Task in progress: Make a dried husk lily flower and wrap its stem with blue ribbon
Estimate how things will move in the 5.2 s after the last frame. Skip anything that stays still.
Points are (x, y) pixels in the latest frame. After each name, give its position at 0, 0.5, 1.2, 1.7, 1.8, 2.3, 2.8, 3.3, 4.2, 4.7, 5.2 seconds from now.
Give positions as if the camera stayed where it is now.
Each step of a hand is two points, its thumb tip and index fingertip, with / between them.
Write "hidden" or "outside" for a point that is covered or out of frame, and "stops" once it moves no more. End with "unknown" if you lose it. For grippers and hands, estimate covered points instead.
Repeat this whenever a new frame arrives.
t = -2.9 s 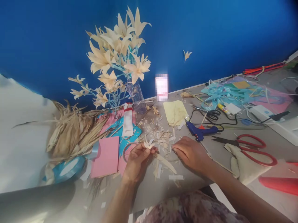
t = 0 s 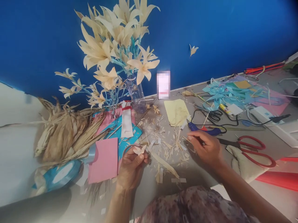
small dried husk flower: (140, 150) (148, 154) (148, 158) (156, 161) (157, 163) (157, 162) (157, 160) (154, 159) (157, 160) (159, 164) (159, 163)
left hand: (145, 155)/(143, 156) (151, 157)/(148, 159) (151, 158)/(149, 159) (156, 161)/(155, 162) (157, 162)/(156, 162) (159, 161)/(157, 162) (160, 163)/(156, 163) (156, 161)/(154, 159) (160, 162)/(157, 162) (160, 163)/(160, 164) (158, 161)/(158, 162)
right hand: (190, 137)/(187, 137) (174, 157)/(169, 160) (173, 159)/(169, 162) (161, 157)/(159, 157) (160, 159)/(159, 158) (162, 159)/(163, 162) (160, 156)/(163, 158) (159, 155)/(162, 157) (160, 159)/(161, 164) (164, 161)/(163, 165) (161, 158)/(161, 163)

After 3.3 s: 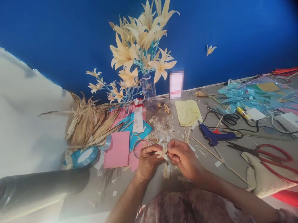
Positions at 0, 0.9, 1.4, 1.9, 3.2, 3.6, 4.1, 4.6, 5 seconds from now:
small dried husk flower: (162, 153) (165, 154) (168, 158) (167, 157) (158, 147) (161, 146) (170, 144) (165, 138) (167, 140)
left hand: (165, 156)/(163, 154) (168, 157)/(165, 156) (169, 157)/(168, 158) (167, 155)/(167, 156) (161, 149)/(160, 151) (165, 153)/(162, 153) (172, 149)/(168, 147) (167, 144)/(167, 145) (168, 145)/(166, 145)
right hand: (168, 150)/(170, 152) (168, 154)/(169, 159) (172, 156)/(171, 160) (169, 153)/(169, 158) (168, 150)/(168, 154) (169, 144)/(168, 147) (171, 142)/(170, 145) stops

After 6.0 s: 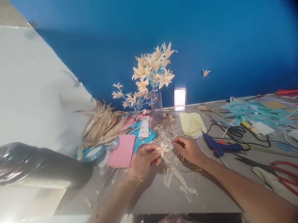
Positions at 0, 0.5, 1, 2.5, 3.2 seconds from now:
small dried husk flower: (163, 149) (156, 173) (129, 165) (176, 121) (171, 129)
left hand: (162, 151)/(162, 154) (148, 175)/(153, 175) (127, 152)/(127, 155) (132, 165)/(133, 175) (142, 147)/(142, 148)
right hand: (173, 143)/(172, 146) (172, 150)/(171, 154) (173, 150)/(171, 154) (179, 118)/(177, 118) (183, 116)/(181, 124)

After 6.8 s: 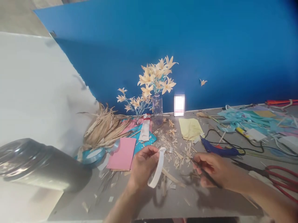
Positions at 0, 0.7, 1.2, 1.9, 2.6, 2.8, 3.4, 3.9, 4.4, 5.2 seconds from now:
thin roll of white tape: (157, 168) (160, 182) (148, 180) (136, 170) stops
black-handled scissors: hidden (179, 169) (170, 166) (167, 171) (178, 181) stops
small piece of white tape: hidden hidden hidden (150, 155) (160, 139) (166, 145) (173, 153) (176, 152) (182, 142) (176, 151)
left hand: (162, 152)/(158, 154) (164, 161)/(160, 158) (153, 163)/(151, 160) (151, 153)/(149, 158) (165, 139)/(161, 143) (169, 141)/(165, 145) (172, 160)/(171, 163) (176, 159)/(173, 161) (175, 149)/(176, 150) (175, 154)/(172, 158)

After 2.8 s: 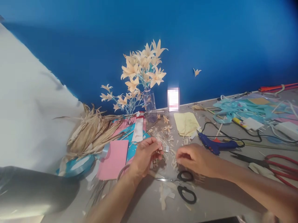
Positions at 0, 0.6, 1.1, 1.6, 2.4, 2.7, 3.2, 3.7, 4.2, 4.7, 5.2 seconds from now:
small piece of white tape: (160, 147) (169, 154) (172, 152) (177, 141) (172, 152) (172, 154) stops
left hand: (162, 143)/(159, 147) (168, 162)/(167, 166) (172, 161)/(169, 163) (171, 150)/(172, 150) (171, 155)/(168, 159) (175, 155)/(173, 160) (175, 157)/(173, 160) (175, 157)/(174, 161) (175, 156)/(174, 162) stops
right hand: (180, 163)/(180, 166) (173, 157)/(175, 161) (173, 146)/(174, 158) (177, 137)/(181, 146) (176, 143)/(172, 145) (171, 154)/(174, 156) (170, 152)/(175, 157) (170, 153)/(175, 157) stops

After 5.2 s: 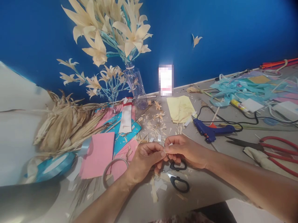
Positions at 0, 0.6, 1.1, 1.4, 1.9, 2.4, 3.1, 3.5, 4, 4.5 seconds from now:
left hand: (168, 152)/(166, 158) (168, 152)/(166, 158) (169, 155)/(167, 158) (167, 154)/(166, 157) (165, 154)/(164, 157) (167, 154)/(164, 157) (165, 155)/(164, 157) (161, 150)/(164, 154) (164, 153)/(163, 156) (158, 150)/(158, 154)
right hand: (162, 151)/(168, 153) (163, 152)/(169, 154) (163, 154)/(168, 156) (163, 154)/(168, 156) (161, 151)/(167, 156) (161, 151)/(167, 155) (160, 153)/(166, 156) (161, 150)/(167, 155) (161, 154)/(167, 156) (164, 141)/(167, 150)

